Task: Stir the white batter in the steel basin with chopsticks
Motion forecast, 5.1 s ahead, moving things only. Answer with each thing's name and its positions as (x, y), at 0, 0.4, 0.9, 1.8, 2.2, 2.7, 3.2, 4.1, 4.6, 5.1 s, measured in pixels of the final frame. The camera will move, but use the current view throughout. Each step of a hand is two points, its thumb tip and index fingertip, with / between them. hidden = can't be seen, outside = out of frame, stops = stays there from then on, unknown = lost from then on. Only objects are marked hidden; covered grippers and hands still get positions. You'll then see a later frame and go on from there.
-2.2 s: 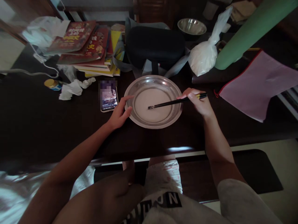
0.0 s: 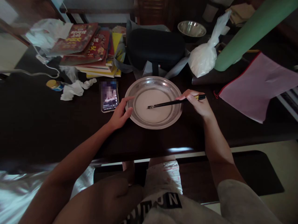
pair of black chopsticks: (176, 102) (177, 100) (185, 100) (177, 102) (177, 101) (184, 100) (178, 102) (184, 100) (178, 103) (181, 99)
right hand: (187, 95)/(181, 100) (189, 95)/(182, 99) (194, 90)/(186, 96) (188, 95)/(181, 100) (188, 95)/(182, 99) (193, 91)/(185, 96) (189, 95)/(182, 100) (193, 91)/(185, 96) (189, 95)/(182, 100) (191, 93)/(183, 98)

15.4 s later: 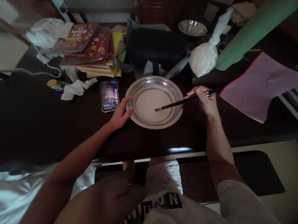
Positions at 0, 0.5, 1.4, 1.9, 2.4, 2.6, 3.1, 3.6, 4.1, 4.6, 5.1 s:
pair of black chopsticks: (185, 101) (177, 103) (185, 99) (181, 102) (178, 99) (183, 102) (177, 100) (186, 99) (179, 103) (182, 99) (182, 102)
right hand: (194, 90)/(186, 95) (189, 94)/(182, 99) (194, 89)/(186, 94) (191, 92)/(184, 98) (189, 93)/(183, 97) (193, 91)/(186, 98) (188, 94)/(182, 99) (194, 90)/(187, 96) (190, 93)/(183, 99) stops

